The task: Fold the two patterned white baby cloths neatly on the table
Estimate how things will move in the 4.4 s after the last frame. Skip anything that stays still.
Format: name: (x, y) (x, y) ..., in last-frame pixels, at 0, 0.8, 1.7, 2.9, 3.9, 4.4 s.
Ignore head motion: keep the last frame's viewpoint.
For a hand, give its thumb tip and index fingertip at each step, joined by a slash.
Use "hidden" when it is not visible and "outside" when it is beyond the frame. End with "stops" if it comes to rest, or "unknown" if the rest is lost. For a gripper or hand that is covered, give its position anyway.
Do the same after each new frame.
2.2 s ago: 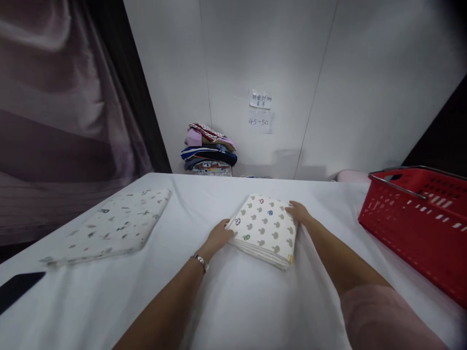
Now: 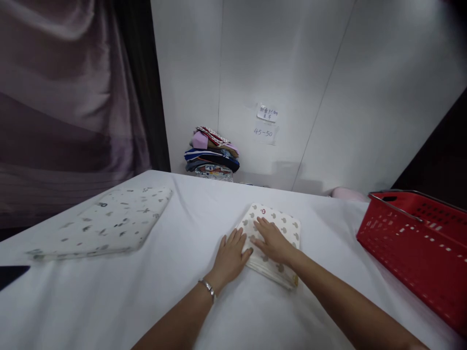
left hand: (250, 250)/(248, 236) (250, 251)/(247, 236) (249, 251)/(247, 236) (249, 248)/(249, 251) stops
right hand: (252, 240)/(253, 222) (244, 215)/(248, 206) (267, 218)/(271, 209) (295, 228)/(295, 217) (256, 234)/(255, 234) (252, 240)/(246, 241)

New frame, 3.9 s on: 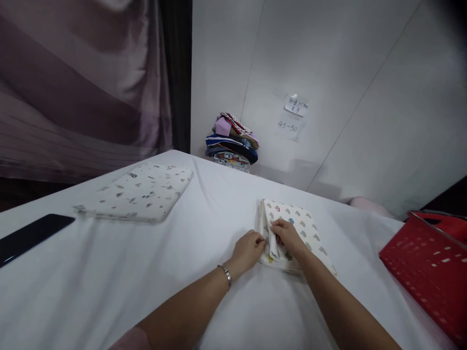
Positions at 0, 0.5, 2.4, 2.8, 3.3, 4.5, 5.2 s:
folded white cloth with mushroom print: (294, 233) (293, 232) (296, 242) (299, 242) (301, 243) (290, 239) (294, 237)
left hand: (262, 242)/(264, 246) (264, 238)/(262, 244) (277, 267)/(273, 256) (278, 273)/(274, 259) (258, 217)/(259, 205) (251, 214)/(255, 211) (269, 224)/(270, 216)
right hand: (272, 228)/(271, 229) (268, 234)/(261, 233) (330, 249)/(331, 238) (285, 260)/(283, 239) (275, 283)/(275, 255) (287, 289)/(272, 262) (282, 305)/(274, 272)

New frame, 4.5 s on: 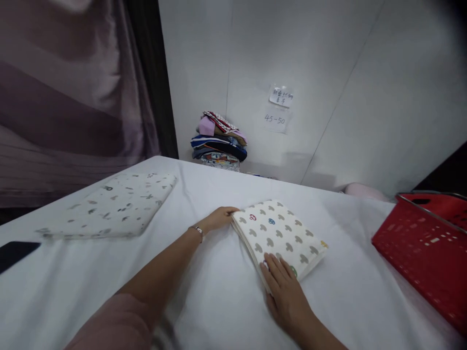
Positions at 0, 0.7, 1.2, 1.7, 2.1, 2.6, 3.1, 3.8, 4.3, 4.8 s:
folded white cloth with mushroom print: (277, 238) (281, 236) (276, 236) (274, 240) (277, 241) (278, 250) (279, 251) (281, 246) (281, 249) (279, 250)
left hand: (236, 216)/(242, 212) (256, 225)/(257, 215) (272, 243)/(272, 230) (271, 243)/(272, 231) (244, 214)/(239, 208) (255, 238)/(254, 219) (270, 238)/(265, 222) (272, 242)/(269, 225) (270, 239)/(269, 227) (256, 226)/(248, 222)
right hand: (276, 291)/(259, 265) (270, 310)/(261, 276) (290, 268)/(283, 245) (304, 252)/(303, 238) (314, 245)/(315, 232) (297, 235)/(296, 218) (282, 230)/(286, 217) (279, 290)/(279, 261) (286, 303)/(282, 272) (314, 275)/(318, 254)

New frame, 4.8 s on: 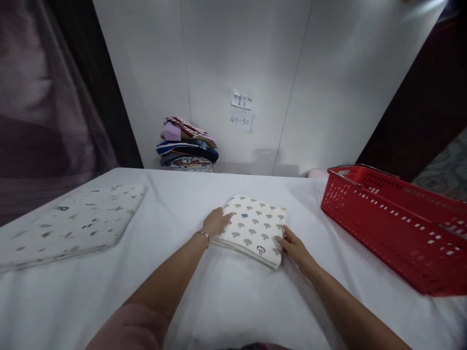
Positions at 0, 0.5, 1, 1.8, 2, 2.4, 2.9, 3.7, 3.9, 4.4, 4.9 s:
left hand: (231, 213)/(224, 213) (232, 224)/(226, 213) (239, 230)/(234, 218) (242, 213)/(236, 204) (242, 214)/(236, 204) (242, 214)/(236, 204) (241, 215)/(239, 210) (240, 248)/(246, 239) (242, 252)/(246, 238) (238, 251)/(243, 239) (234, 254)/(238, 238)
right hand: (277, 236)/(281, 223) (269, 231)/(267, 213) (252, 223)/(254, 211) (258, 216)/(263, 207) (255, 211)/(262, 203) (256, 211)/(263, 203) (279, 216)/(275, 213) (288, 249)/(280, 244) (289, 256)/(279, 246) (291, 253)/(281, 246) (277, 254)/(271, 235)

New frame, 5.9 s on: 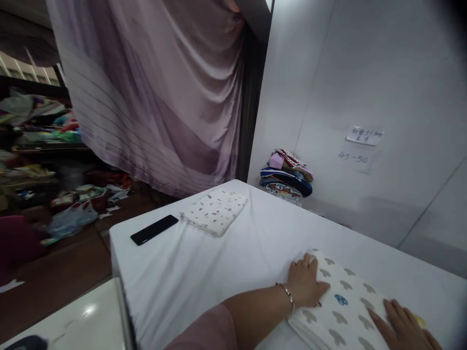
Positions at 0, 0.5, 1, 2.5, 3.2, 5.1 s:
folded white cloth with mushroom print: (352, 308) (352, 307) (326, 287) (311, 278) (318, 282) (273, 263)
left hand: (331, 289)/(318, 261) (329, 284)/(310, 265) (305, 257)/(294, 245) (306, 280)/(302, 257) (288, 266)/(272, 254) (254, 246)/(252, 240)

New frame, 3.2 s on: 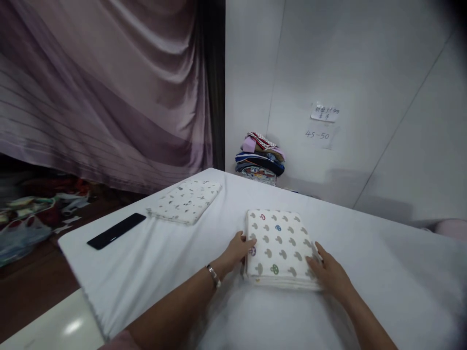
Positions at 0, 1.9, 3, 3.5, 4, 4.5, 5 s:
folded white cloth with mushroom print: (281, 246) (241, 239) (308, 253) (308, 261) stops
left hand: (254, 239)/(243, 232) (222, 228)/(222, 223) (282, 236)/(277, 234) (284, 265)/(287, 254) (287, 283)/(289, 280) (287, 284)/(288, 283) (286, 278)/(287, 282)
right hand: (310, 256)/(316, 244) (262, 244)/(279, 231) (343, 269)/(363, 256) (343, 297)/(336, 279) (330, 307)/(319, 303) (329, 307)/(318, 306) (329, 309)/(319, 308)

